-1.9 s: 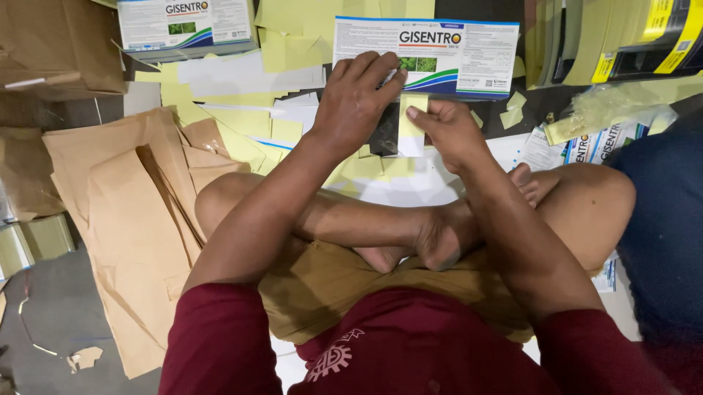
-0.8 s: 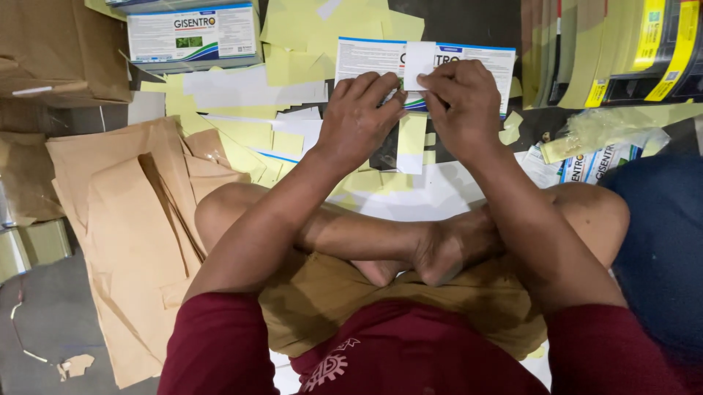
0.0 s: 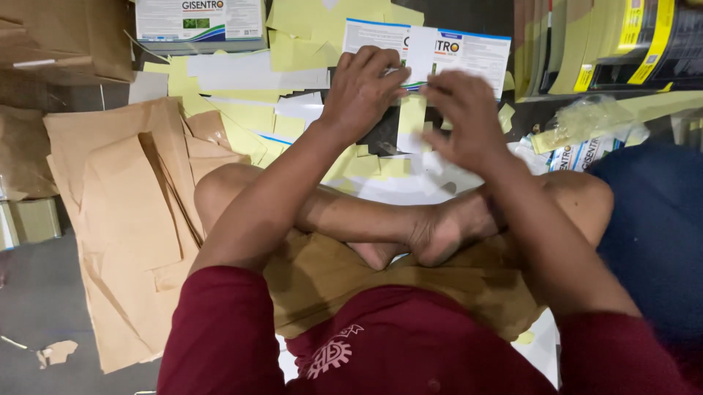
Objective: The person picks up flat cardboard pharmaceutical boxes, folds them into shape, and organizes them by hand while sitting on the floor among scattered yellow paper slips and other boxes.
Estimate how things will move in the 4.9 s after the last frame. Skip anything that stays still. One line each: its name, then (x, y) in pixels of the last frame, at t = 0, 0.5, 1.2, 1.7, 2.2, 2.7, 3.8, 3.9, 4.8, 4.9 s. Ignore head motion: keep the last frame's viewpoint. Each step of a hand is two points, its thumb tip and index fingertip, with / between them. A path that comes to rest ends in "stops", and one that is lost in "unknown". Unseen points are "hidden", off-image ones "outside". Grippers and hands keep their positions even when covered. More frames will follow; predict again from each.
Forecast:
stack of Gisentro labels with teal and grey edges: (426, 59) (426, 64) (427, 55) (423, 58) (425, 70) (426, 73) (436, 78) (435, 78) (443, 75) (443, 75)
white and yellow paper band: (421, 57) (422, 65) (422, 54) (419, 56) (421, 70) (422, 72) (431, 75) (429, 76) (438, 72) (437, 72)
left hand: (402, 96)/(407, 72) (398, 98)/(404, 80) (381, 99)/(407, 46) (384, 106)/(411, 72) (354, 77)/(340, 48) (352, 65)/(357, 75) (374, 117)/(350, 49) (377, 116)/(346, 49) (389, 113)/(351, 43) (385, 111)/(345, 42)
right hand: (418, 132)/(424, 92) (426, 74)/(438, 65) (427, 47)/(437, 47) (411, 48)/outside (508, 45)/(538, 21) (497, 100)/(487, 91) (478, 124)/(513, 77) (474, 117)/(490, 87) (479, 112)/(511, 69) (478, 113)/(513, 70)

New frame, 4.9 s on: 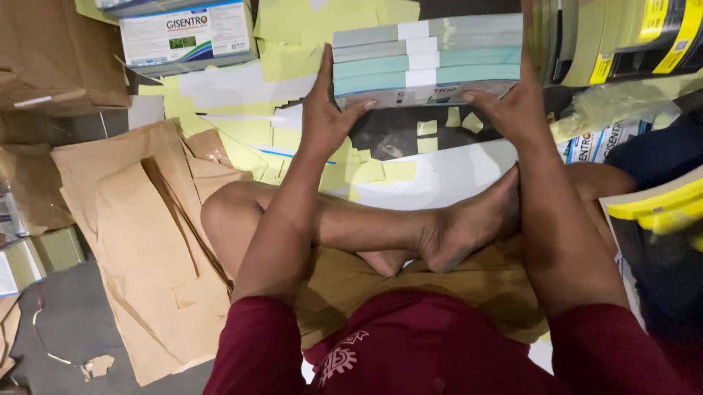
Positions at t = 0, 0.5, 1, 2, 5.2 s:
stack of Gisentro labels with teal and grey edges: (426, 63) (422, 65) (425, 64) (388, 144) outside
white and yellow paper band: (420, 60) (416, 64) (420, 62) (385, 151) outside
left hand: (371, 105)/(323, 40) (361, 114)/(336, 50) (363, 115)/(330, 48) (283, 187)/(271, 178) outside
right hand: (466, 98)/(498, 49) (471, 100)/(491, 44) (479, 97)/(495, 55) (473, 154)/(461, 149) unknown

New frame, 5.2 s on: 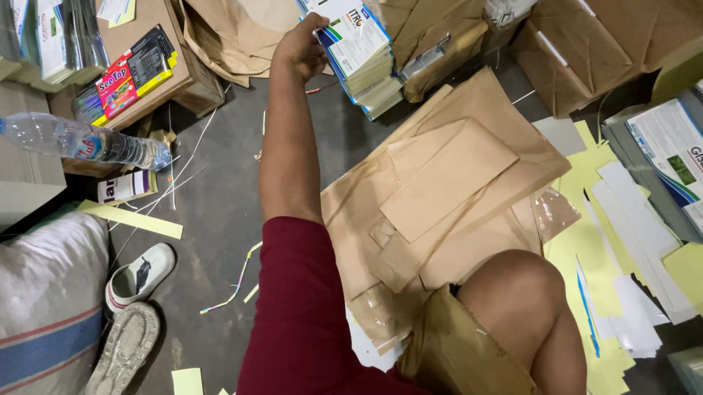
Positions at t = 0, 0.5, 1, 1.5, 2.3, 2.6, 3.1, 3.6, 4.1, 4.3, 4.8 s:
stack of Gisentro labels with teal and grey edges: (349, 33) (360, 39) (382, 29) stops
white and yellow paper band: (336, 13) (352, 17) hidden hidden hidden hidden hidden hidden hidden hidden hidden
left hand: (324, 19)/(327, 36) (335, 22)/(341, 35) (369, 50)/(371, 46) outside/(682, 243) outside outside (656, 305)/outside (661, 304)/outside (665, 304)/outside (660, 303)/outside (656, 311)/outside

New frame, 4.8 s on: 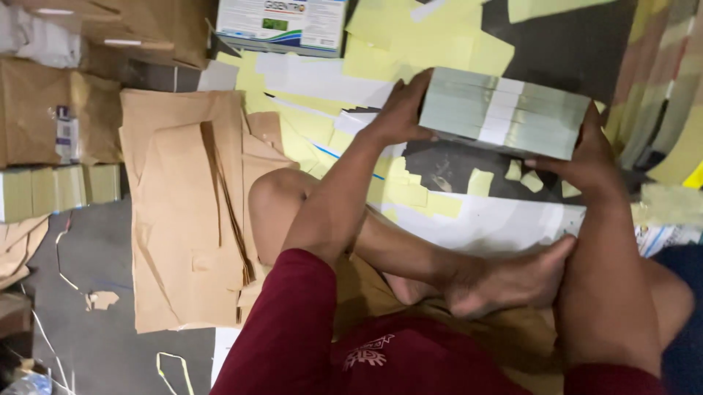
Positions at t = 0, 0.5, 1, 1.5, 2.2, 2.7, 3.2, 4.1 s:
stack of Gisentro labels with grey-green edges: (503, 112) (490, 133) (328, 139) (169, 199) (21, 206) outside stops
left hand: (434, 141)/(431, 68) (404, 134)/(397, 87) (271, 228)/(254, 149) (164, 243)/(159, 219) outside unknown
right hand: (528, 164)/(573, 99) (552, 180)/(550, 147) (388, 236)/(371, 180) (270, 223)/(271, 176) unknown

